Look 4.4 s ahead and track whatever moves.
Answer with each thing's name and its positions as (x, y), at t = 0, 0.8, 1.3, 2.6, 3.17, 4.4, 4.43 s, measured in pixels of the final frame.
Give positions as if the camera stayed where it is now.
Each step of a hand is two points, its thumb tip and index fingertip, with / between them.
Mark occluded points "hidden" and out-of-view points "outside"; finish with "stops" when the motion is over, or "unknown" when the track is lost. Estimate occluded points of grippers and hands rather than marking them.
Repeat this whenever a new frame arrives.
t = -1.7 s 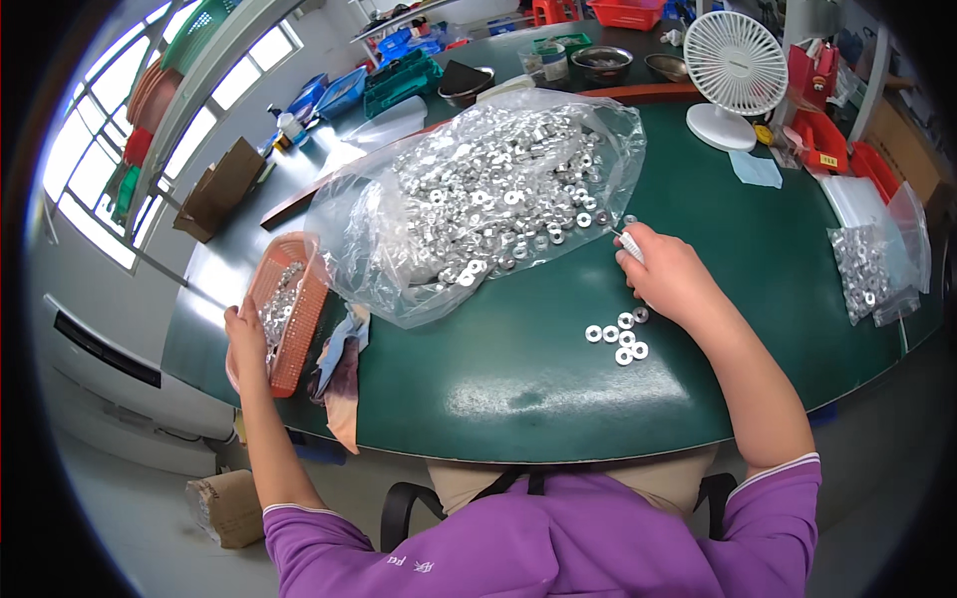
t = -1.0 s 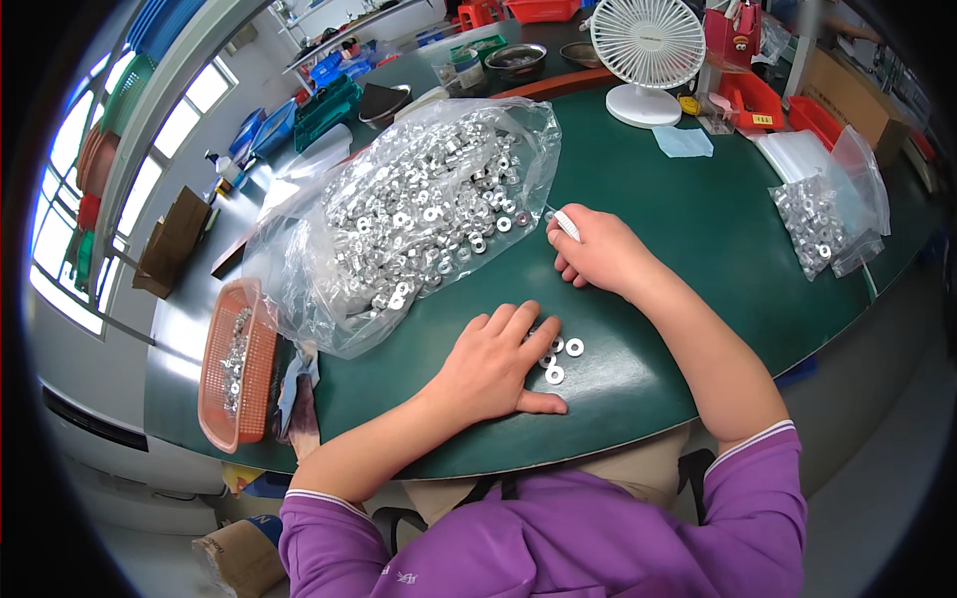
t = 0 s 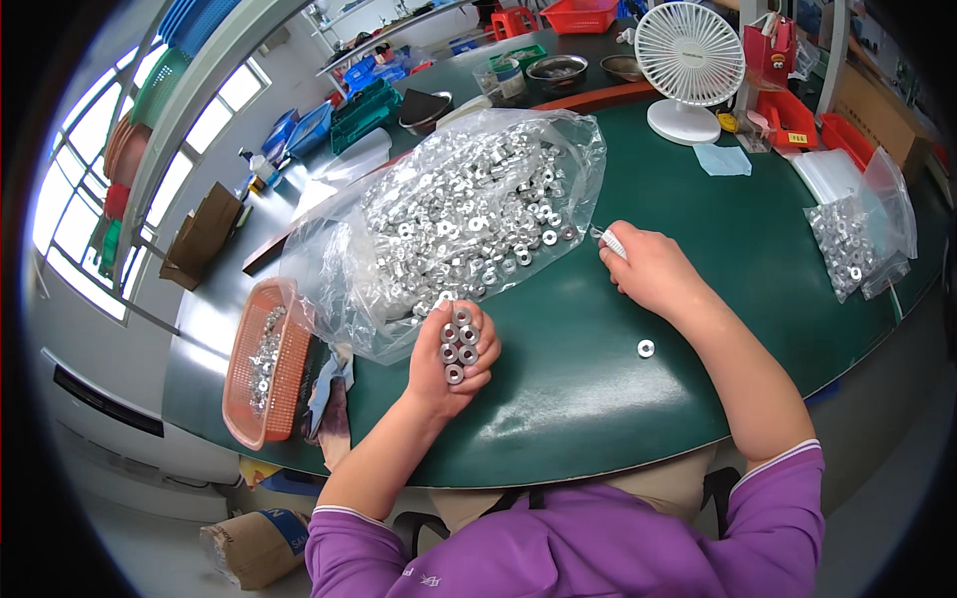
white craft knife: (615, 245) (586, 293) (575, 282) (576, 272) (883, 78) (854, 126) (824, 136)
bunch of silver washers: (459, 345) (449, 344) (451, 346) (254, 329) hidden hidden hidden
left hand: (447, 298)/(474, 324) (441, 308)/(466, 328) (442, 311)/(467, 330) (229, 320)/(245, 315) (264, 338)/(263, 345) (254, 344)/(255, 350) (249, 353)/(250, 359)
right hand: (606, 254)/(617, 250) (563, 306)/(576, 294) (567, 289)/(575, 276) (568, 280)/(573, 265) (869, 74)/(865, 71) (861, 144)/(835, 128) (825, 161)/(795, 146)

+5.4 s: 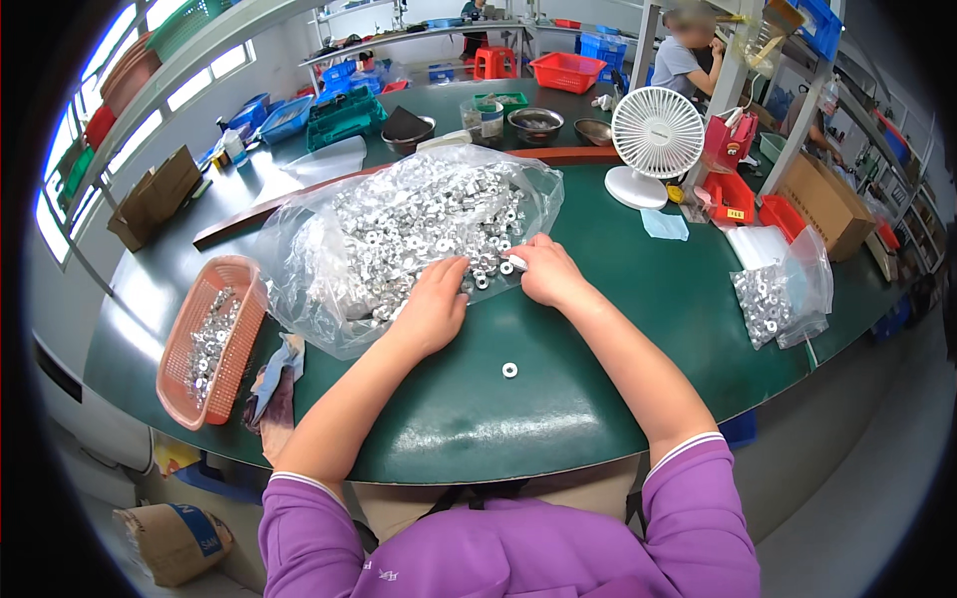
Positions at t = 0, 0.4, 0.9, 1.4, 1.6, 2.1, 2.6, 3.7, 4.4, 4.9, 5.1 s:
white craft knife: (517, 263) (529, 284) (537, 315) (531, 323) (535, 326) (535, 328) (534, 327) (535, 310) (549, 295) (530, 293) (519, 297)
bunch of silver washers: hidden (513, 294) (504, 333) (496, 334) (497, 337) (500, 354) (495, 365) stops
single silver washer: hidden hidden hidden hidden hidden (504, 323) (488, 343) stops
left hand: (461, 297)/(464, 261) (494, 327)/(503, 293) (480, 373)/(481, 319) (465, 358)/(472, 327) (460, 355)/(460, 340) (460, 360)/(473, 313) (426, 322)/(436, 293) (457, 400)/(447, 344) (491, 404)/(476, 308) (456, 361)/(473, 342) (468, 356)/(476, 336)
right hand: (527, 272)/(507, 255) (530, 298)/(513, 285) (533, 326)/(513, 313) (533, 331)/(512, 318) (536, 333)/(521, 320) (532, 337)/(514, 323) (523, 337)/(504, 320) (528, 327)/(514, 320) (530, 305)/(521, 299) (525, 297)/(525, 294) (520, 302)/(521, 295)

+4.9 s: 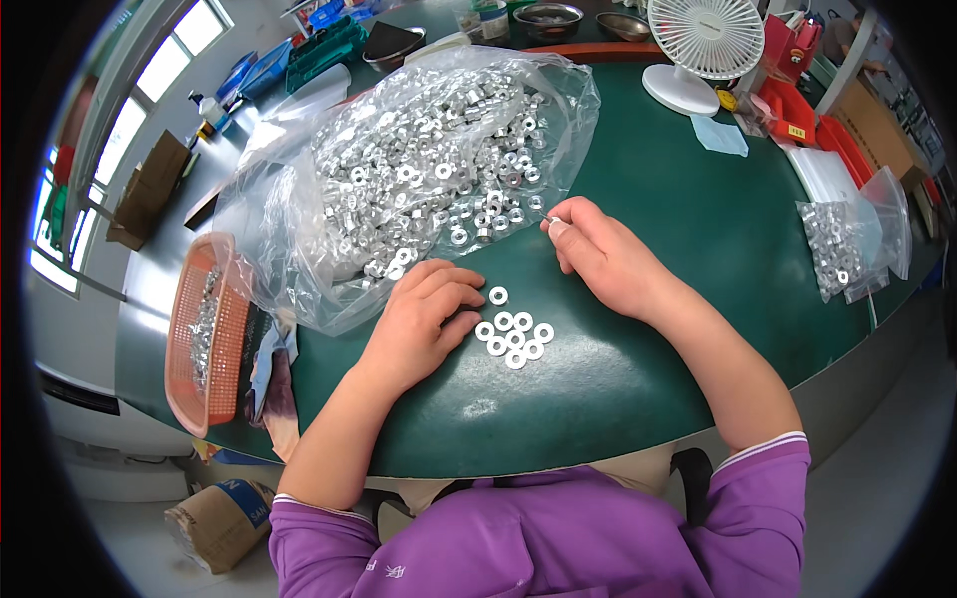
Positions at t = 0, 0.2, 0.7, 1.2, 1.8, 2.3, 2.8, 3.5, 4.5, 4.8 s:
white craft knife: (556, 226) (543, 232) (547, 233) (521, 285) (514, 297) (500, 270) (503, 279) (497, 286) (557, 254) (543, 289)
single silver washer: (498, 296) (498, 297) (486, 292) (473, 287) (475, 294) (463, 281) (465, 276) (463, 281) (445, 298) (469, 326)
left hand: (469, 319)/(488, 295) (484, 311)/(491, 286) (486, 316)/(507, 299) (471, 302)/(466, 252) (478, 309)/(472, 283) (454, 268)/(467, 270) (465, 296)/(454, 240) (465, 291)/(445, 235) (452, 308)/(450, 288) (472, 347)/(480, 279)
right hand: (550, 232)/(550, 225) (544, 240)/(545, 228) (547, 240)/(543, 222) (526, 298)/(513, 271) (517, 306)/(513, 290) (528, 283)/(503, 258) (527, 293)/(507, 265) (523, 297)/(499, 277) (547, 260)/(535, 227) (527, 303)/(515, 272)

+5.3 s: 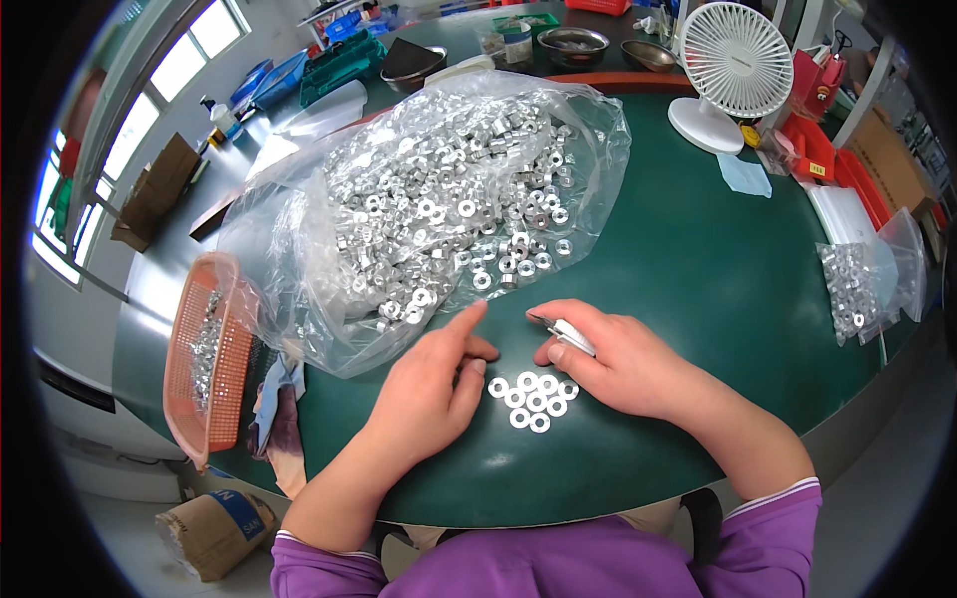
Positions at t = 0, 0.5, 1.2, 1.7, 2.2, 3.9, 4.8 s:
white craft knife: (573, 336) (571, 310) (590, 268) (594, 271) (603, 273) hidden (589, 276)
bunch of silver washers: (534, 399) (546, 405) (551, 387) (444, 362) (430, 366) (427, 356) (216, 321)
left hand: (471, 371)/(467, 298) (555, 446)/(542, 350) (530, 386)/(538, 365) (435, 317)/(457, 311) (418, 314)/(452, 310) (424, 307)/(456, 309) (231, 295)/(216, 273)
right hand: (553, 354)/(540, 318) (558, 320)/(549, 303) (573, 274)/(566, 271) (575, 277)/(567, 275) (583, 282)/(576, 278) unknown

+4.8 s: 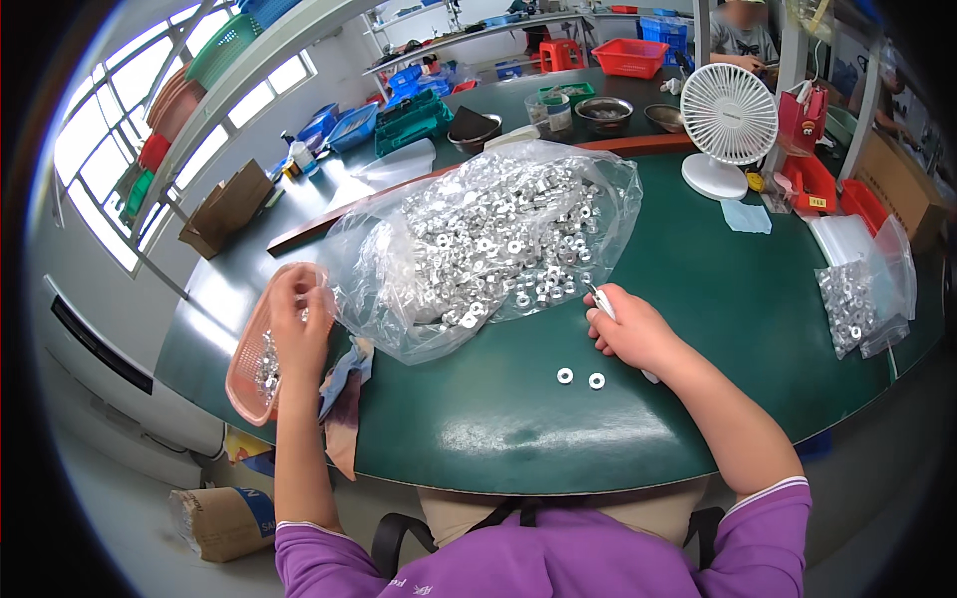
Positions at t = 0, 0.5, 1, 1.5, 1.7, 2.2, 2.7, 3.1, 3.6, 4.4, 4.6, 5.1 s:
white craft knife: (604, 305) (617, 283) (596, 306) (598, 316) (593, 322) (587, 320) (607, 314) (608, 310) (597, 309) (592, 309) (599, 313) (600, 313)
bunch of silver washers: hidden (568, 277) (551, 363) (548, 364) (546, 366) (546, 366) (542, 376) (542, 376) (545, 381) (496, 376) (476, 368) (481, 368)
left hand: (317, 296)/(305, 277) (562, 320)/(566, 279) (548, 393)/(554, 335) (540, 388)/(543, 325) (521, 364)/(521, 303) (515, 368)/(526, 299) (505, 345)/(489, 286) (497, 363)/(502, 298) (556, 406)/(542, 365) (508, 345)/(510, 347) (474, 322)/(493, 339) (478, 328)/(496, 342)
right hand: (592, 313)/(590, 304) (604, 291)/(601, 279) (587, 313)/(584, 291) (587, 329)/(570, 298) (583, 332)/(567, 300) (577, 337)/(554, 303) (591, 328)/(575, 305) (594, 318)/(582, 302) (590, 322)/(577, 300) (582, 322)/(569, 299) (590, 327)/(578, 305) (588, 321)/(582, 293)

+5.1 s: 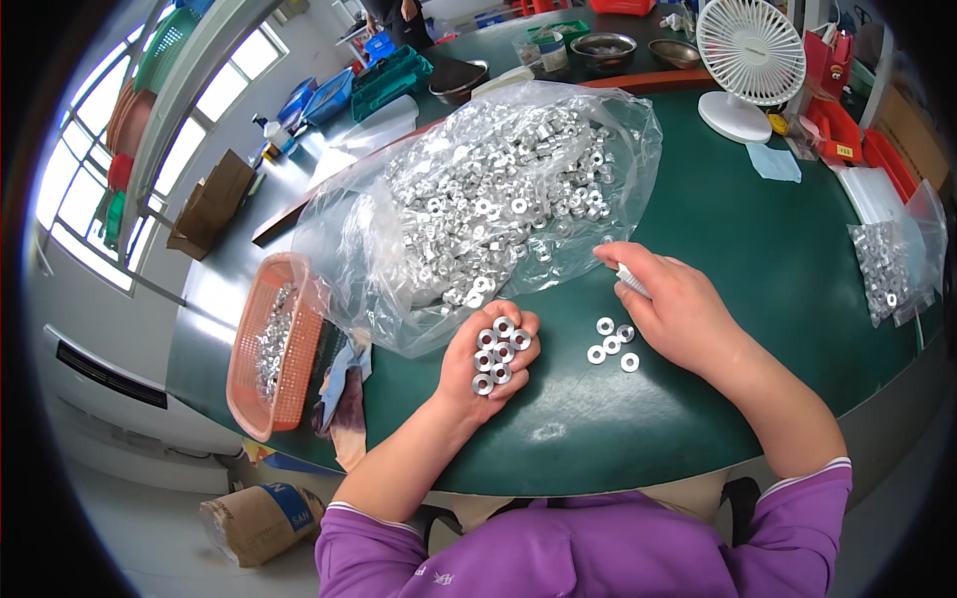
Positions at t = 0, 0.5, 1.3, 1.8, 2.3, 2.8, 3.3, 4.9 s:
white craft knife: (631, 280) (624, 297) (645, 271) (640, 256) (611, 259) (636, 277) (633, 286) (640, 261)
bunch of silver washers: (498, 353) (495, 347) (414, 320) hidden hidden hidden hidden hidden
bunch of silver washers: (613, 344) (613, 344) (613, 344) (613, 344) (613, 344) (613, 344) (613, 344) (500, 345)
left hand: (490, 305)/(512, 321) (485, 301)/(505, 316) (376, 276)/(401, 282) (258, 301)/(242, 302) (538, 273)/(551, 230) (556, 345)/(557, 276) (541, 371)/(559, 286) (485, 292)/(509, 306)
right hand: (618, 290)/(609, 257) (598, 324)/(607, 277) (637, 286)/(641, 259) (634, 267)/(636, 249) (625, 268)/(595, 243) (633, 298)/(617, 280) (621, 305)/(623, 299) (627, 274)/(619, 271)

